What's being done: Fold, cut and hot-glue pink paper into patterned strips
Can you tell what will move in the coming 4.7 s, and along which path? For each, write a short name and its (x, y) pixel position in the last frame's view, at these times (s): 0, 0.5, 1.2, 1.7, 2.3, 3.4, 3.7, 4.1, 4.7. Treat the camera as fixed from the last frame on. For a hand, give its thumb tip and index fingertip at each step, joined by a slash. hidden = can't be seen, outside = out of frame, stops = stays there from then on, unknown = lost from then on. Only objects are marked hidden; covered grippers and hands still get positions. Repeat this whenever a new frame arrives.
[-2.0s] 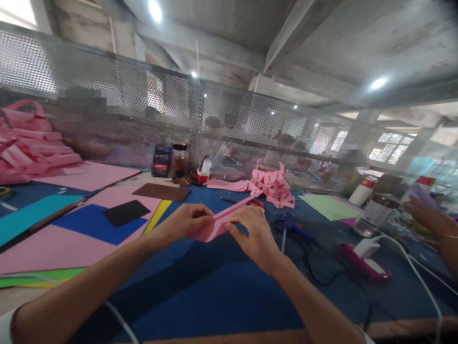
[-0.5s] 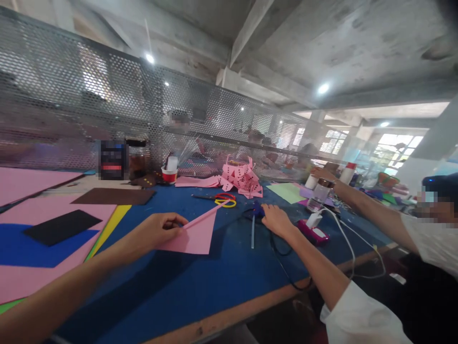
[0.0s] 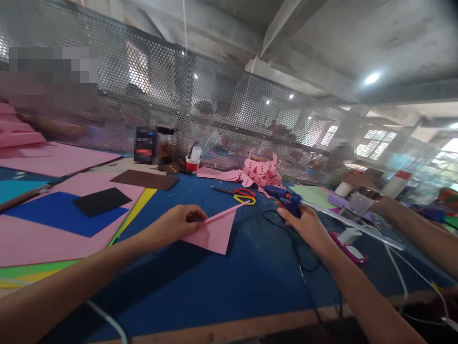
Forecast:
blue hot glue gun: (285, 198) (234, 191) (237, 208) (236, 219) (231, 226) (229, 227) (230, 226) (232, 226) (235, 224)
left hand: (204, 223)/(206, 222) (203, 218)/(209, 217) (193, 218)/(198, 220) stops
right hand: (279, 207)/(277, 201) (229, 198)/(224, 200) (226, 214)/(226, 216) (227, 225)/(227, 224) (225, 232)/(225, 228) (225, 232)/(226, 231) (225, 232)/(226, 231) (227, 230)/(228, 230) (231, 229)/(231, 228)

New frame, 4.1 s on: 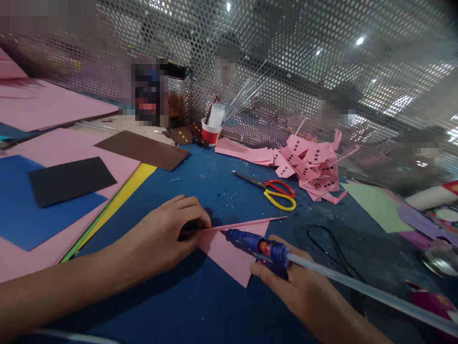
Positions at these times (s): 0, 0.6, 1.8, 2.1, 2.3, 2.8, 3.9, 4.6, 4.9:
pink paper with a folded edge: (232, 254) (232, 252) (233, 250) (233, 250) (233, 249) (234, 248) (234, 248) (237, 246) (235, 251)
blue hot glue gun: (260, 248) (266, 247) (274, 244) (275, 243) (276, 243) (279, 243) (282, 240) (324, 221) (353, 224)
right hand: (254, 264)/(255, 259) (260, 264)/(259, 256) (272, 260)/(271, 254) (274, 259)/(274, 253) (275, 258)/(274, 254) (278, 260)/(279, 253) (283, 255)/(284, 255) (310, 234)/(297, 232) (345, 230)/(351, 219)

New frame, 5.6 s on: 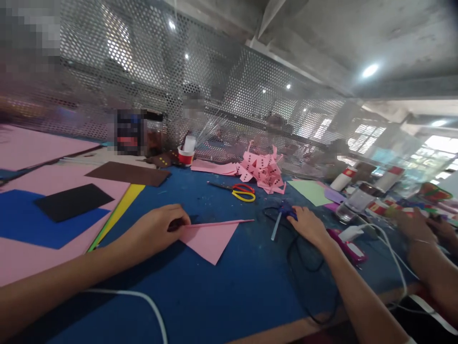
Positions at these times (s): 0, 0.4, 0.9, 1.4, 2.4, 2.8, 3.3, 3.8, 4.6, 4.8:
left hand: (182, 226)/(187, 229) (184, 227)/(188, 230) (185, 226)/(191, 227) (185, 228)/(194, 231) (186, 230)/(197, 233) stops
right hand: (291, 215)/(294, 208) (230, 222)/(225, 221) (227, 224)/(227, 226) (230, 228)/(227, 230) (228, 230)/(222, 231) (224, 226)/(216, 228) (222, 226)/(213, 225) (238, 205)/(245, 216) (226, 224)/(211, 221) (225, 226)/(211, 224)

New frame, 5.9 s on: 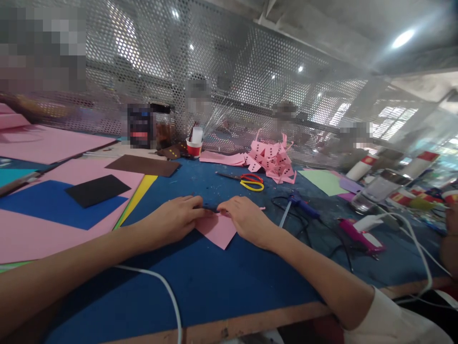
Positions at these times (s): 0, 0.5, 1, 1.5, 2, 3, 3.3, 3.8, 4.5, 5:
right hand: (229, 214)/(218, 212) (241, 209)/(227, 206) (242, 207)/(227, 203) (235, 213)/(219, 211) (236, 213)/(220, 209) (243, 208)/(230, 205) (247, 205)/(233, 202) (246, 207)/(233, 205) (235, 213)/(218, 210) (236, 212)/(220, 210)

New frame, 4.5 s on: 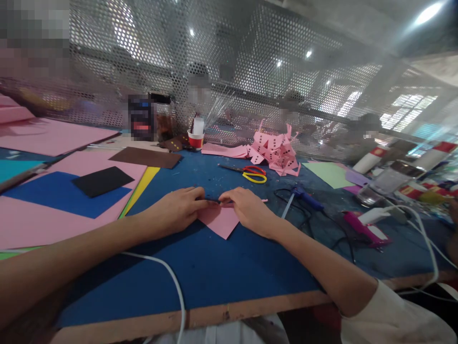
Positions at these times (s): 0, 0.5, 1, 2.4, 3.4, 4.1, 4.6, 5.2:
scissors with red and yellow handles: (246, 172) (246, 172) (246, 172) (245, 171) (222, 181) (225, 181) (230, 180) (237, 179)
left hand: (194, 207)/(212, 208) (195, 207)/(209, 211) (197, 207)/(214, 209) (197, 206)/(206, 209) (198, 207)/(203, 208) stops
right hand: (237, 204)/(220, 201) (238, 203)/(222, 201) (243, 200)/(229, 197) (249, 173)/(251, 166) (201, 188)/(211, 197) (206, 187)/(216, 197) (210, 186)/(220, 197) (219, 186)/(228, 197)

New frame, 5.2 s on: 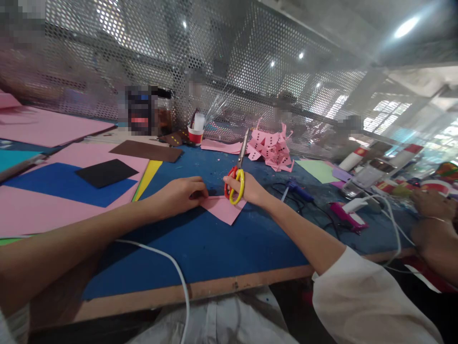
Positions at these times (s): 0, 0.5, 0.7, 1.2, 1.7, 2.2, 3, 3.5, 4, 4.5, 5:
scissors with red and yellow handles: (238, 172) (245, 172) (247, 172) (250, 171) (255, 171) (259, 171) (258, 171) (241, 168) (218, 173) (221, 172) (228, 172)
left hand: (201, 197)/(206, 199) (202, 197)/(206, 199) (203, 197)/(206, 199) (204, 197)/(206, 199) (206, 197)/(206, 199) (206, 197)/(206, 199) (201, 197)/(205, 199) (195, 198)/(202, 201) (189, 198)/(202, 203) stops
right hand: (223, 178)/(231, 188) (231, 177)/(237, 190) (232, 178)/(238, 189) (235, 178)/(241, 188) (241, 178)/(246, 188) (246, 178)/(253, 188) (246, 178)/(253, 188) (223, 172)/(229, 183) (199, 178)/(207, 190) (205, 179)/(213, 190) (212, 179)/(221, 189)

